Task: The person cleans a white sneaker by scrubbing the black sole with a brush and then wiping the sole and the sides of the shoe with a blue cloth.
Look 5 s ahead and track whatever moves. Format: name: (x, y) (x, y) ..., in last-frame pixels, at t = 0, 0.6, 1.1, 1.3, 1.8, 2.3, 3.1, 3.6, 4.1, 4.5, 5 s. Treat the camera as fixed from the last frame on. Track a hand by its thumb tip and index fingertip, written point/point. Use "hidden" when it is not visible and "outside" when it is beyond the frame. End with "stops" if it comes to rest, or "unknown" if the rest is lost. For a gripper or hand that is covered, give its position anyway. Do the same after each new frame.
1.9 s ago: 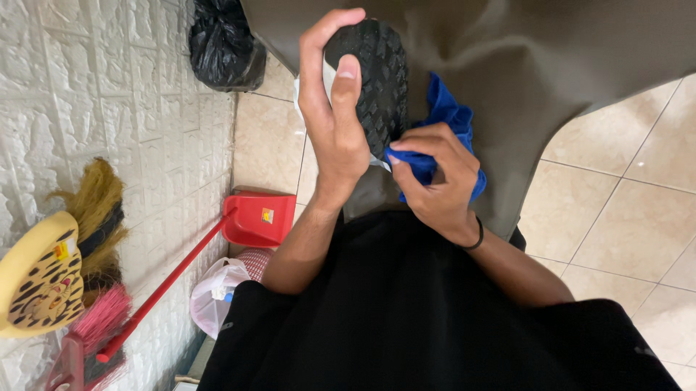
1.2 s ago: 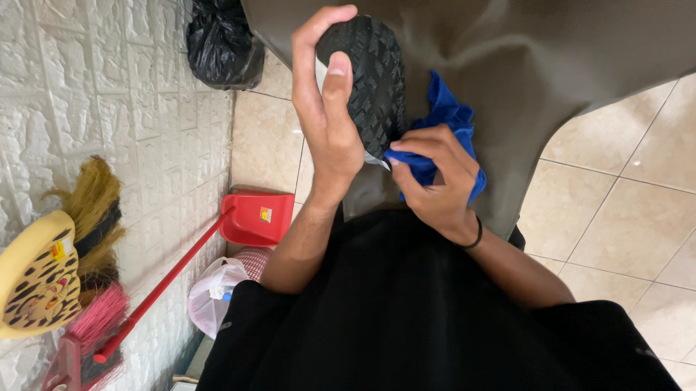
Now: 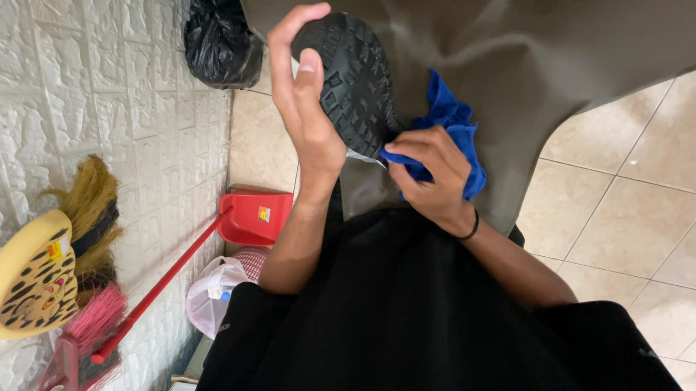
white sneaker with black sole: (351, 89) (354, 93) (356, 86) (357, 85) (347, 91) (346, 89) (350, 89) (350, 90) (356, 91) (362, 99) (353, 97)
blue cloth: (440, 133) (441, 134) (441, 132) (441, 131) (431, 124) (425, 128) (427, 125) (423, 120) (423, 117) (424, 102) (424, 95)
left hand: (308, 56)/(322, 13) (313, 60)/(328, 17) (317, 53)/(330, 13) (318, 53)/(333, 12) (301, 61)/(317, 15) (301, 61)/(318, 15) (307, 62)/(322, 18) (312, 60)/(325, 16) (320, 66)/(335, 21) (330, 79)/(347, 30) (313, 75)/(334, 31)
right hand: (392, 147)/(389, 149) (392, 149)/(389, 151) (393, 150)/(385, 156) (390, 152)/(382, 155) (421, 105)/(416, 99) (396, 114)/(392, 111) (392, 112)/(392, 109) (395, 101)/(397, 99) (395, 98)/(399, 97) (393, 76)/(396, 70) (395, 70)/(402, 67)

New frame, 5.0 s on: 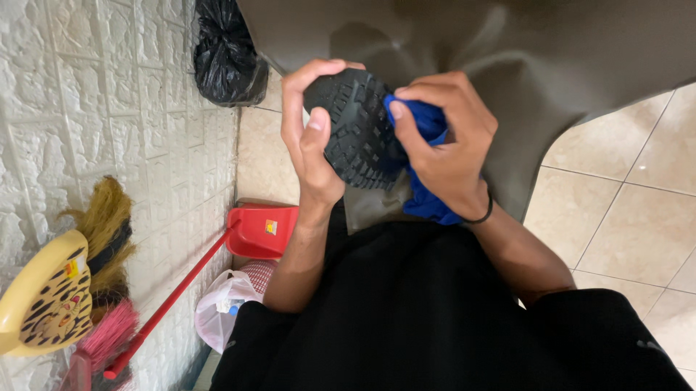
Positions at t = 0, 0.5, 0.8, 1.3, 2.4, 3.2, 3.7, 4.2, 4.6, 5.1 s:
white sneaker with black sole: (357, 128) (355, 130) (363, 132) (362, 131) (371, 135) (382, 136) (373, 130) (377, 130) (374, 134) (383, 129)
blue cloth: (424, 122) (425, 137) (431, 125) (430, 137) (433, 130) (441, 131) (435, 131) (434, 130) (435, 122) (437, 149)
left hand: (319, 111)/(338, 68) (325, 115)/(346, 72) (335, 120)/(354, 76) (337, 119)/(356, 76) (349, 125)/(371, 77) (365, 131)/(387, 82) (341, 116)/(363, 70) (350, 116)/(372, 73) (327, 124)/(374, 76) (366, 133)/(393, 61)
right hand: (396, 99)/(402, 96) (394, 113)/(394, 113) (404, 98)/(404, 96) (405, 108)/(403, 107) (409, 103)/(409, 100) (415, 109)/(416, 103) (410, 123)/(409, 119) (409, 121)/(407, 117) (413, 134)/(416, 131) (395, 135)/(400, 143)

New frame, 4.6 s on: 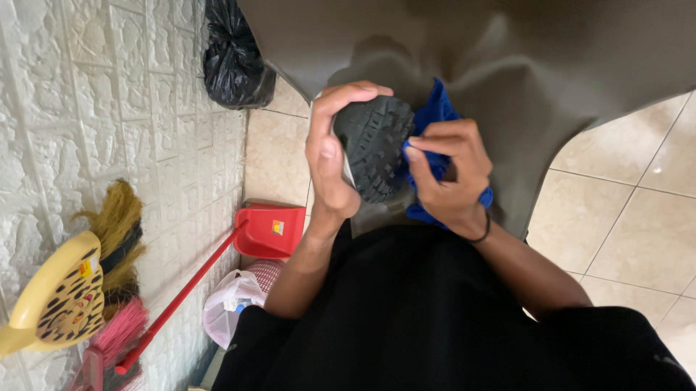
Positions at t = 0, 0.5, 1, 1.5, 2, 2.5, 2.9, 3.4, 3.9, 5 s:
white sneaker with black sole: (370, 147) (378, 143) (393, 157) (357, 155) (317, 151) (323, 154) (331, 152) (340, 150) (338, 154) (345, 162)
blue cloth: (433, 133) (432, 162) (456, 129) (440, 121) (432, 122) (413, 119) (419, 118) (423, 117) (422, 117) (415, 126)
left hand: (324, 138)/(371, 89) (361, 148)/(389, 74) (377, 153)/(389, 79) (325, 159)/(351, 106) (260, 121)/(279, 94) (286, 127)/(304, 98) (300, 123)/(316, 97) (310, 123)/(325, 96) (308, 128)/(326, 101) (318, 137)/(348, 112)
right hand: (412, 144)/(414, 141) (390, 147)/(395, 156) (406, 112)/(422, 119) (468, 78)/(461, 87) (453, 108)/(450, 101) (370, 150)/(367, 146) (377, 140)/(379, 144) (383, 134)/(381, 140) (382, 135)/(382, 136) (376, 150)/(378, 161)

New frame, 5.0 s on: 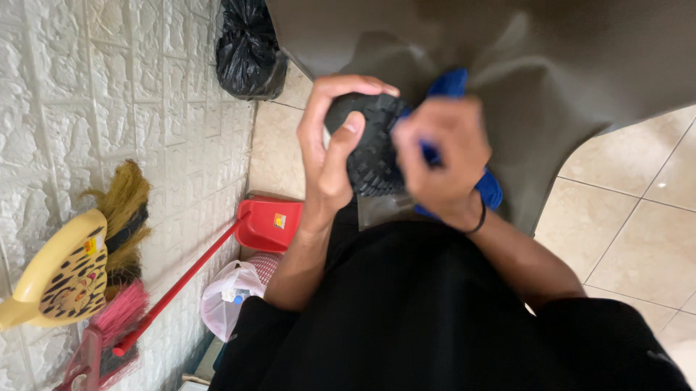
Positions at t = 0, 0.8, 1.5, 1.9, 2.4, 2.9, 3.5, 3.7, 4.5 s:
white sneaker with black sole: (370, 143) (372, 138) (368, 134) (352, 143) (407, 167) (428, 170) (441, 174) (451, 173) (442, 169)
blue cloth: (438, 114) (420, 117) (429, 109) (461, 139) (431, 143) (470, 147) (477, 160) (479, 185) (498, 162)
left hand: (346, 114)/(375, 93) (317, 96)/(401, 86) (315, 74)/(369, 74) (329, 55)/(374, 75) (411, 56)/(457, 89) (449, 59)/(492, 102) (463, 56)/(508, 110) (467, 56)/(505, 107) (450, 56)/(493, 100)
right hand: (396, 137)/(398, 148) (390, 123)/(387, 132) (461, 88)/(457, 55) (528, 103)/(525, 85) (413, 173)/(405, 159) (449, 126)/(447, 119) (458, 146)/(451, 148) (442, 184)/(434, 183) (452, 198)/(435, 161)

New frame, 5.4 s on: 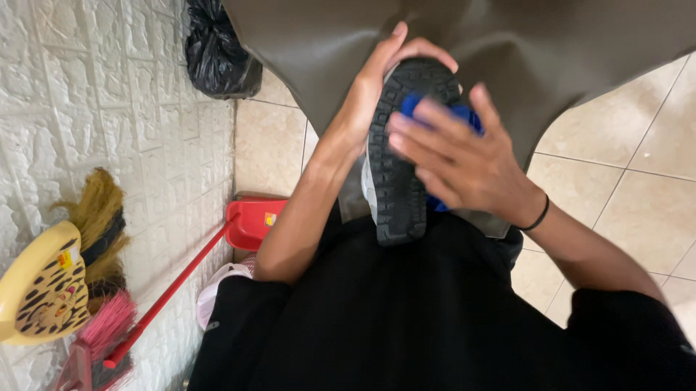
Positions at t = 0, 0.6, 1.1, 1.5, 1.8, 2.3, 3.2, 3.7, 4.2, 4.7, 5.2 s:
white sneaker with black sole: (402, 152) (354, 130) (423, 98) (393, 137) (384, 144) (392, 151) (386, 138) (375, 129) (370, 124) (375, 134) (374, 138)
blue cloth: (444, 122) (461, 150) (475, 165) (465, 124) (420, 81) (416, 98) (481, 65) (407, 139) (404, 149) (404, 134) (412, 146)
left hand: (404, 26)/(449, 74) (317, 51)/(347, 25) (321, 127)/(357, 107) (322, 40)/(395, 63) (330, 49)/(403, 74) (352, 73)/(411, 74) (323, 50)/(399, 78) (318, 49)/(392, 70) (308, 50)/(381, 71) (324, 50)/(391, 75) (323, 58)/(390, 72)
right hand: (421, 170)/(392, 136) (501, 111)/(469, 98) (491, 31)/(447, 25) (489, 29)/(453, 41) (431, 105)/(432, 62) (413, 116)/(405, 62) (570, 51)/(541, 31) (395, 190)/(389, 146) (371, 199)/(364, 155) (365, 184)/(369, 142) (388, 177)/(398, 130)

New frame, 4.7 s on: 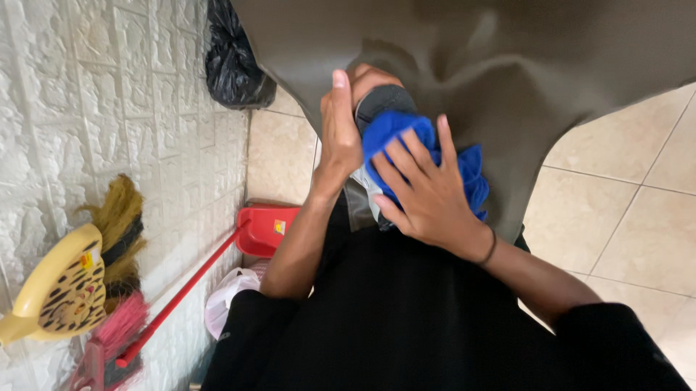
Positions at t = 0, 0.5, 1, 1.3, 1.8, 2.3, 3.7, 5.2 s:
blue cloth: (411, 150) (419, 161) (423, 166) (407, 153) (411, 164) (414, 171) (429, 162) (436, 156)
left hand: (337, 72)/(400, 94) (336, 80)/(399, 91) (343, 80)/(405, 90) (348, 84)/(411, 102) (334, 84)/(407, 102) (333, 77)/(406, 97) (317, 78)/(390, 94) (336, 75)/(402, 92)
right hand: (373, 196)/(378, 156) (396, 189)/(406, 145) (402, 186)/(417, 154) (377, 191)/(382, 154) (394, 199)/(390, 165) (404, 200)/(387, 181) (415, 188)/(418, 177) (419, 178)/(410, 148)

